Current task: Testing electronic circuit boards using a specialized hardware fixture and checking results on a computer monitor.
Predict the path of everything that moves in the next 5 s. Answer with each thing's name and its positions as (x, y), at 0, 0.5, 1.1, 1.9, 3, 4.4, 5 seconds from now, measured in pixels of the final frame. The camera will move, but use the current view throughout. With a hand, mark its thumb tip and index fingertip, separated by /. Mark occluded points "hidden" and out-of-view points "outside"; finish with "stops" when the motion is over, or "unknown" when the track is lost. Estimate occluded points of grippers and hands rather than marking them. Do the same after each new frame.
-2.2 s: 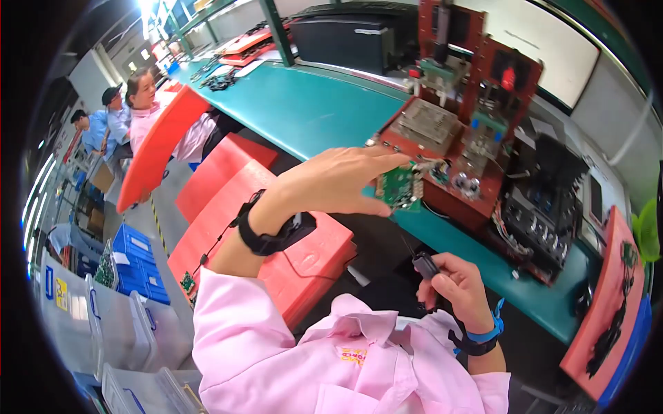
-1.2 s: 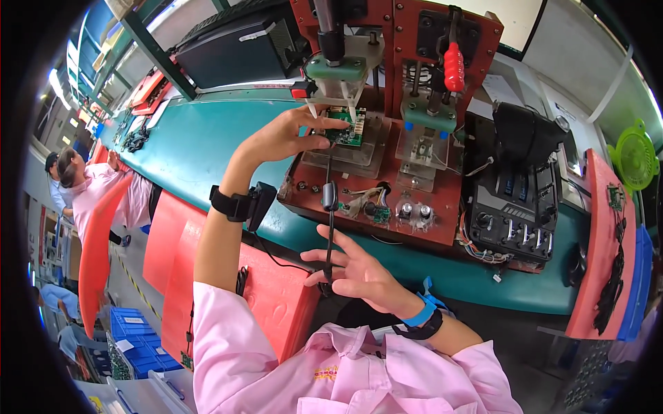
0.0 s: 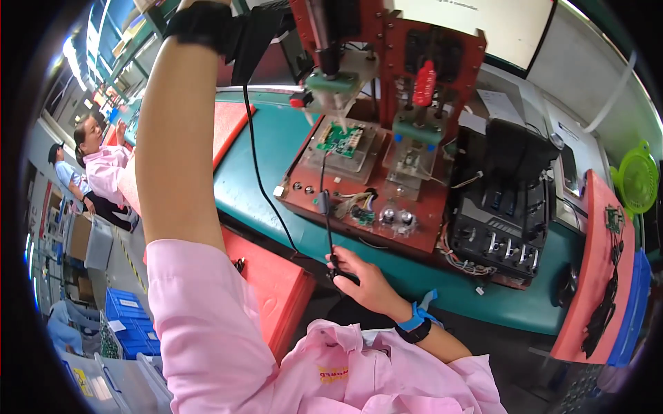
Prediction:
green circuit board with black USB cable: (340, 140) (341, 139) (332, 142) (336, 140) (329, 153) (332, 152) (339, 133)
left hand: outside outside (297, 279)/(319, 288) (276, 256)/(273, 237) (228, 315)/(248, 318) (229, 190)/(231, 190) (299, 167)/(295, 163)
right hand: (337, 280)/(334, 247) (341, 276)/(336, 242) (335, 285)/(334, 245) (332, 286)/(326, 272) (321, 266)/(312, 271) (337, 278)/(347, 272) (314, 185)/(318, 183)

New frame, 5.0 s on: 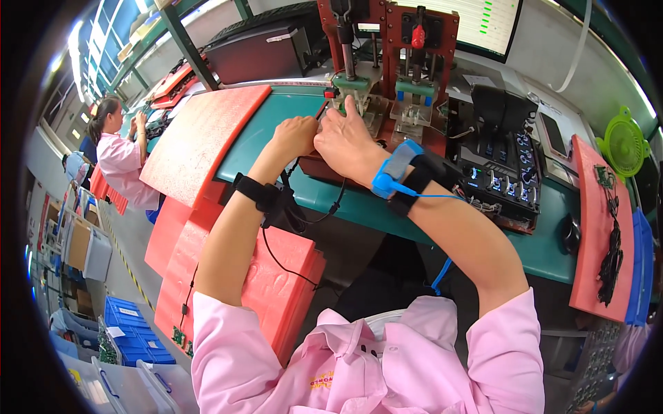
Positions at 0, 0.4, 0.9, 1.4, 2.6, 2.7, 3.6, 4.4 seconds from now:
left hand: (312, 138)/(307, 136) (316, 148)/(316, 133) (310, 137)/(297, 139) (265, 159)/(252, 168) (296, 169)/(295, 146) (306, 167)/(305, 144) (298, 161)/(292, 139) (147, 241)/(191, 248)
right hand: (328, 145)/(331, 145) (325, 143)/(329, 145) (321, 138)/(325, 142) (310, 143)/(315, 141) (331, 154)/(329, 147) (329, 157)/(329, 149) (323, 217)/(323, 197) (275, 298)/(260, 270)

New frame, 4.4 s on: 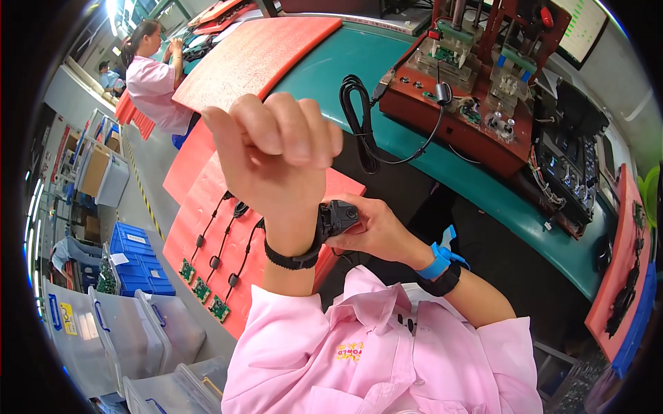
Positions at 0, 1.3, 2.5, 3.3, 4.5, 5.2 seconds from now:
left hand: (191, 130)/(264, 150) (425, 244)/(412, 238) (362, 147)/(339, 153) (288, 105)/(299, 139) (385, 93)/(391, 75) (383, 104)/(399, 80)
right hand: (329, 241)/(318, 205) (359, 207)/(344, 190) (314, 252)/(322, 242) (315, 259)/(315, 254) (448, 145)/(454, 131) (402, 109)/(408, 85)

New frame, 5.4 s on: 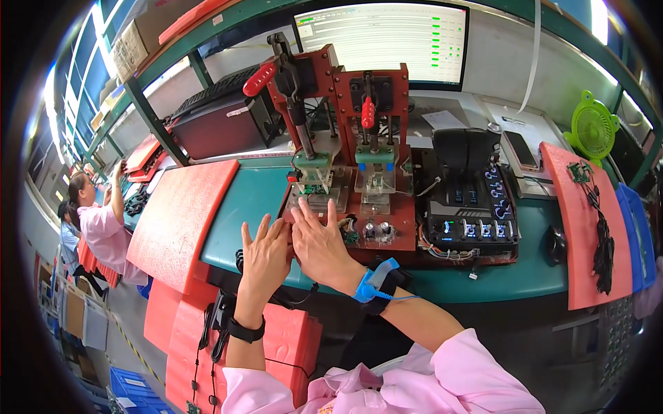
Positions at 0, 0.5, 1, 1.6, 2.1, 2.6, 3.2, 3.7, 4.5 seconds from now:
left hand: (283, 251)/(287, 225) (282, 250)/(286, 219) (286, 251)/(304, 230) (294, 257)/(308, 232) (342, 243)/(341, 224) (338, 230)/(336, 222) (342, 231)/(335, 224) (329, 252)/(308, 224) (310, 246)/(315, 222)
right hand: (302, 248)/(298, 222) (310, 274)/(312, 255) (313, 275)/(318, 240) (320, 273)/(324, 234) (379, 301)/(380, 284) (397, 298)/(398, 295) (402, 292)/(401, 290) (373, 282)/(373, 250) (353, 284)/(356, 239)

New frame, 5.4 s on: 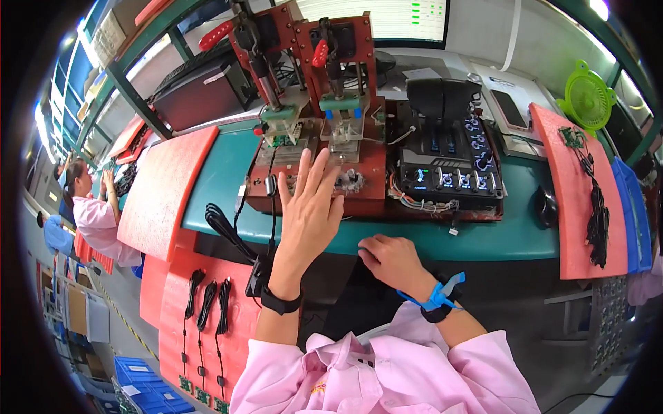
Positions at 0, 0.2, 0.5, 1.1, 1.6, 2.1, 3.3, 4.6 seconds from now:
left hand: (331, 197)/(332, 166) (331, 202)/(332, 174) (339, 204)/(337, 176) (356, 208)/(349, 165) (361, 215)/(357, 168) (361, 241)/(353, 244) (366, 230)/(353, 240) (364, 233)/(352, 243)
right hand: (364, 252)/(366, 245) (365, 249)/(367, 248) (365, 249)/(366, 249) (362, 254)/(369, 255) (364, 254)/(369, 254) (403, 252)/(409, 249) (421, 179)/(425, 171) (490, 193)/(491, 184)

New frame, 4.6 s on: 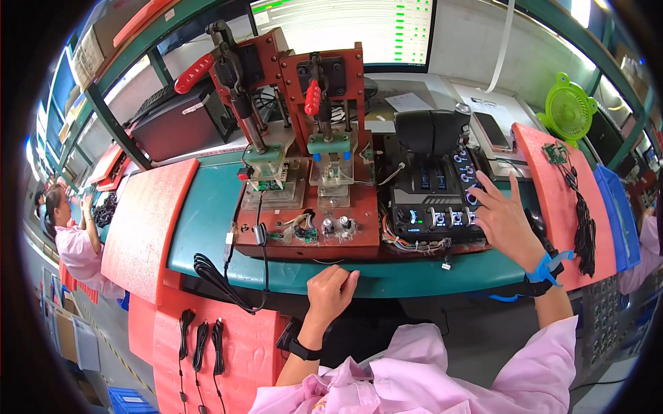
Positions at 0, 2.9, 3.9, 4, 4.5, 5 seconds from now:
black throttle handle: (430, 131) (430, 131) (430, 131) (430, 131) (420, 127) (416, 127)
right hand: (478, 220)/(479, 212) (469, 173)/(465, 164) (466, 139)/(468, 131) (469, 119)/(473, 111) (380, 103)/(397, 110) (379, 103)/(402, 111)

